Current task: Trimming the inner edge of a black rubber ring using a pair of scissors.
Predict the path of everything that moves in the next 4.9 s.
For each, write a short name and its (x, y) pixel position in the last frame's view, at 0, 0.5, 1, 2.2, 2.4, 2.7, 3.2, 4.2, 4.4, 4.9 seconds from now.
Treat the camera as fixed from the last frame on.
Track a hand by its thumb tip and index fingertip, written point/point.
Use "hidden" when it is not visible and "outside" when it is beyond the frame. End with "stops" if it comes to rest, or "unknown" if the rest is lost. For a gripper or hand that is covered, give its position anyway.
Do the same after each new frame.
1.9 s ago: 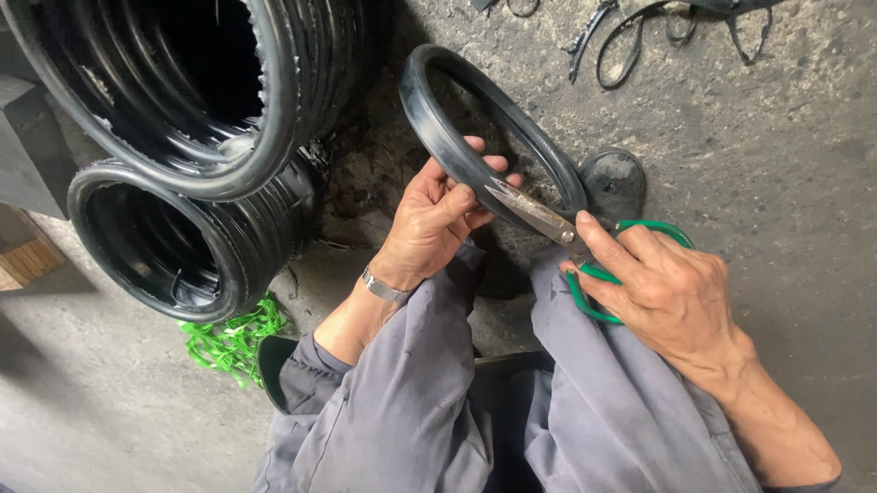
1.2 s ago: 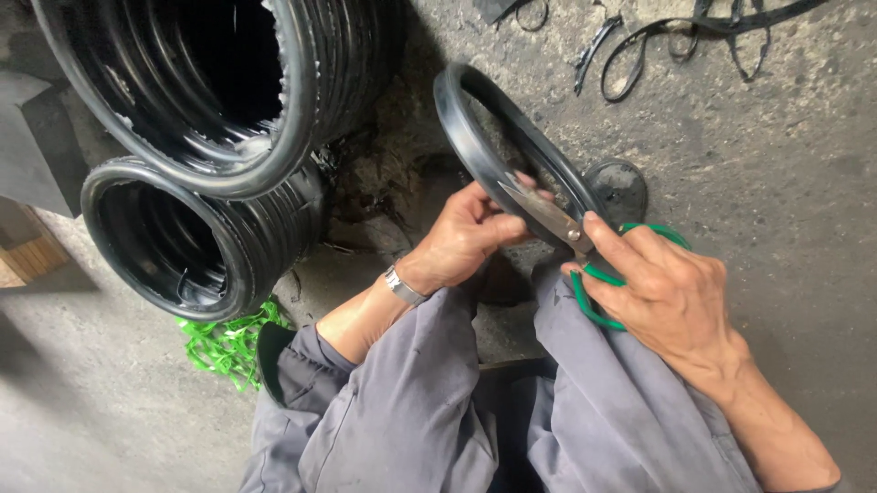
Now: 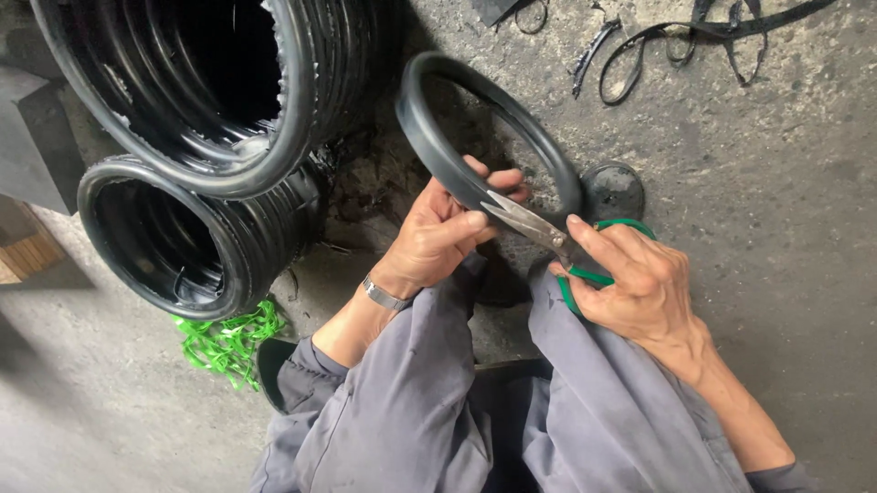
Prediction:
black rubber ring: (489, 145) (463, 155) (510, 172) (461, 135) (469, 135) (472, 136) (477, 134) (479, 161) (453, 162) (470, 159)
green-handled scissors: (562, 245) (576, 223) (621, 201) (544, 245) (543, 242) (544, 240) (562, 232) (567, 247) (560, 245) (554, 233)
left hand: (480, 217)/(483, 166) (434, 235)/(432, 186) (467, 273)/(480, 246) (431, 201)/(451, 167) (446, 207)/(462, 171) (455, 211)/(473, 174) (456, 206)/(469, 169) (446, 214)/(467, 154) (482, 233)/(496, 180) (504, 244)/(522, 207)
right hand: (560, 270)/(571, 219) (565, 255)/(588, 207) (582, 231)/(618, 177) (547, 278)/(556, 225) (543, 274)/(553, 224) (542, 273)/(550, 226) (550, 263)/(571, 216) (561, 276)/(576, 230) (556, 273)/(571, 226) (547, 263)/(566, 218)

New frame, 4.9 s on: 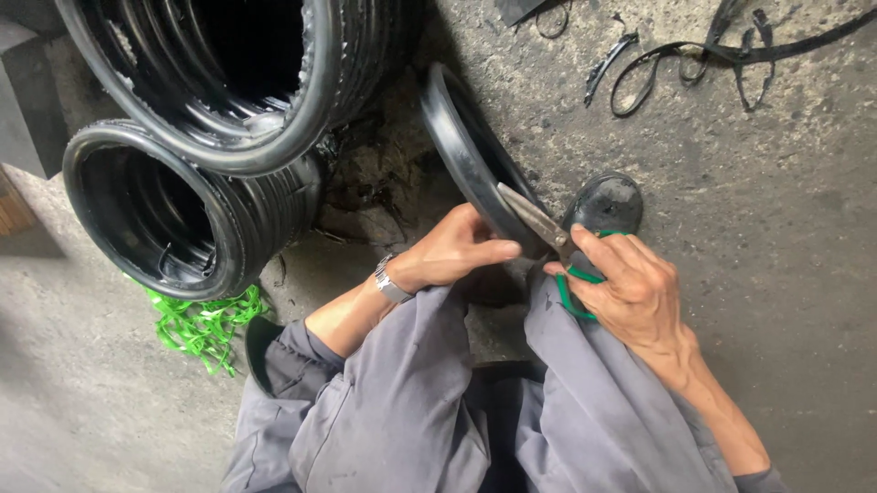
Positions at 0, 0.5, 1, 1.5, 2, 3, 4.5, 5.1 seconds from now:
black rubber ring: (485, 162) (498, 143) (470, 129) (488, 138) (552, 212) (479, 147) (485, 151) (557, 186)
green-handled scissors: (562, 242) (610, 218) (599, 211) (626, 196) (588, 162) (575, 248) (561, 202) (657, 179)
left hand: (514, 250)/(532, 214) (407, 182)/(436, 192) (403, 152)/(398, 153) (418, 175)/(414, 166) (520, 305)/(527, 271) (474, 174)/(494, 135) (476, 184)/(472, 140) (473, 221)/(473, 160)
right hand: (552, 272)/(576, 229) (580, 238)/(612, 212) (577, 224)/(606, 200) (595, 215)/(629, 188) (549, 229)/(585, 163) (566, 283)/(588, 234) (558, 242)/(581, 184) (623, 200)/(663, 147)

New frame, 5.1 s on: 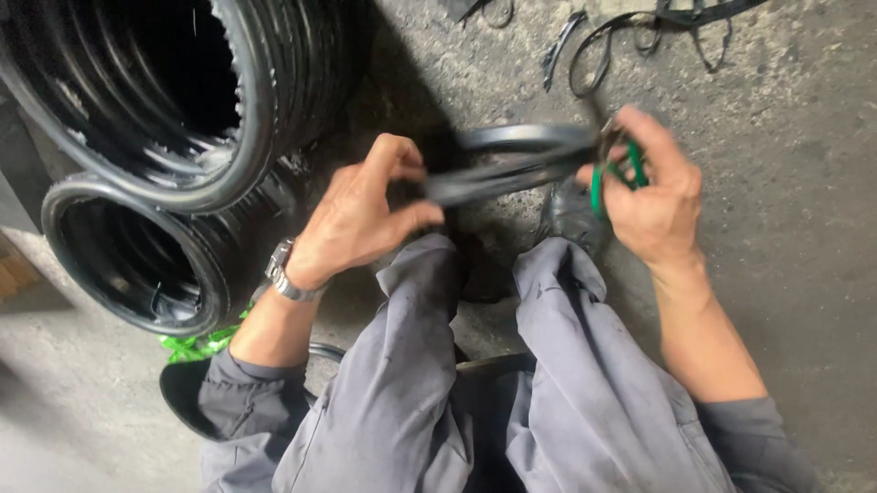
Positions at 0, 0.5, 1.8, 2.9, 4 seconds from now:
black rubber ring: (510, 164) (457, 149) (442, 105) (443, 122) (415, 168)
green-handled scissors: (607, 144) (569, 183) (612, 161) (541, 206) (556, 192)
left hand: (434, 210)/(424, 151) (432, 161)/(466, 132) (417, 111)/(446, 72) (393, 121)/(424, 84) (327, 202)/(370, 213)
right hand: (580, 169)/(607, 112) (563, 220)/(584, 162) (592, 199)/(624, 154) (552, 233)/(557, 190) (549, 220)/(570, 186)

